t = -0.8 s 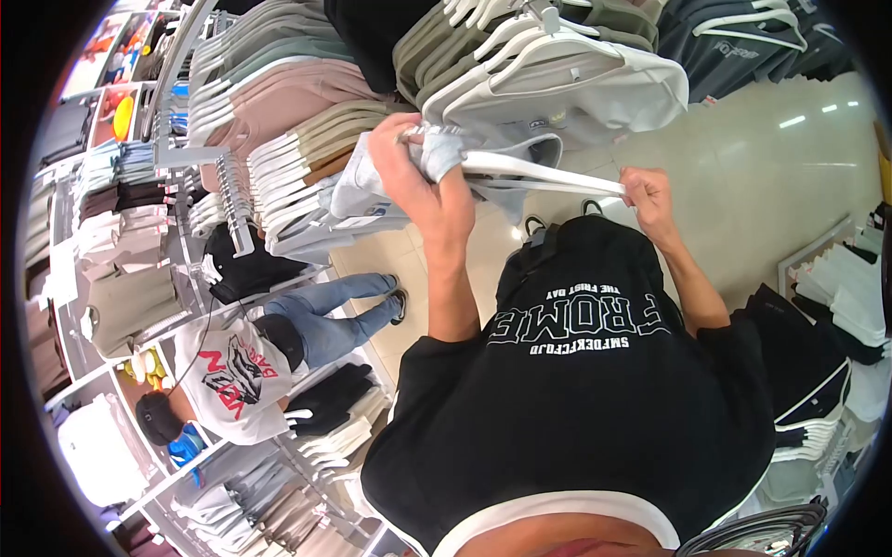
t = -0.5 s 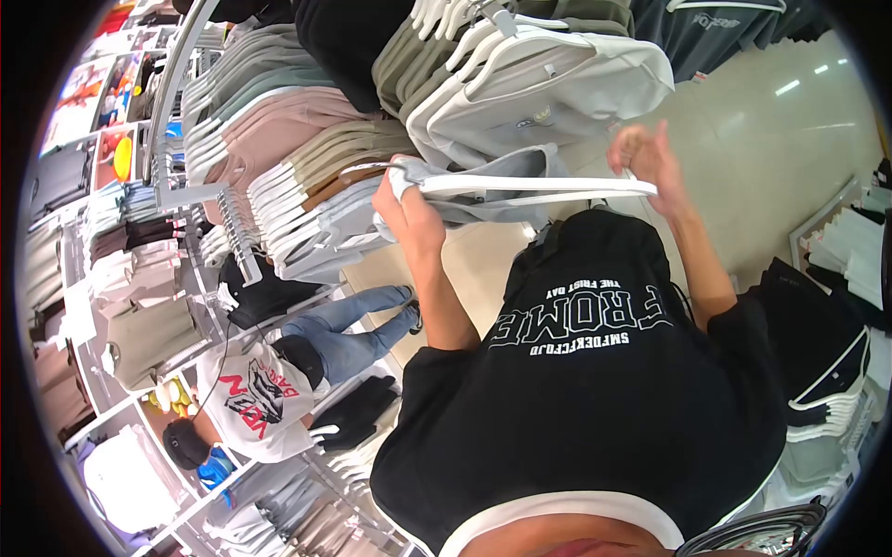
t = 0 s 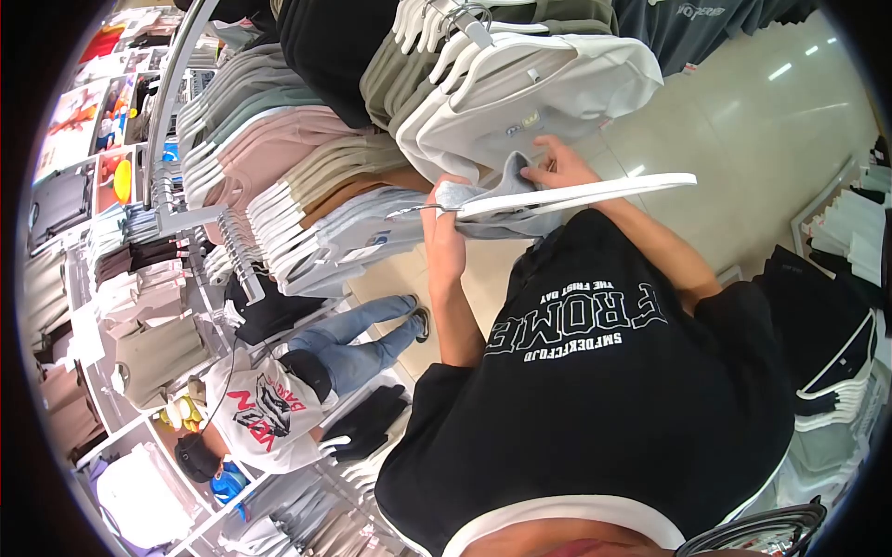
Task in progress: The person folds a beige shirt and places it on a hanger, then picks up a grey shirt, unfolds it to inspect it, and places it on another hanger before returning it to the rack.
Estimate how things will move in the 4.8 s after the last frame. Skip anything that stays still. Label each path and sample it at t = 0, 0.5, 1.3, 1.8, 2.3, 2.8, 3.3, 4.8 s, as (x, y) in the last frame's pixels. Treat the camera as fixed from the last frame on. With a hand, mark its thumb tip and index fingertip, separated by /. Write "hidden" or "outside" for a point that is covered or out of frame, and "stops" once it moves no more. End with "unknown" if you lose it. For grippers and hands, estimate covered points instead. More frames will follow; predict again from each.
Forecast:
white plastic hanger: (509, 202) (535, 191) (540, 210) (526, 207) (451, 222) (461, 221) (343, 236) (320, 259)
light grey-blue shirt: (491, 202) (538, 185) (560, 182) (545, 197) (484, 214) (477, 228) (376, 259) (346, 261)
left hand: (454, 198)/(467, 191) (494, 211)/(500, 207) (511, 219)/(520, 228) (472, 190)/(509, 210) (374, 218)/(432, 225) (416, 194)/(440, 208) (329, 279)/(334, 265) (304, 282)/(297, 276)
right hand: (529, 172)/(533, 146) (609, 115)/(595, 104) (654, 98)/(633, 68) (594, 170)/(589, 129) (626, 143)/(614, 121) (501, 221)/(516, 206) (371, 231)/(389, 214) (389, 218)/(391, 210)

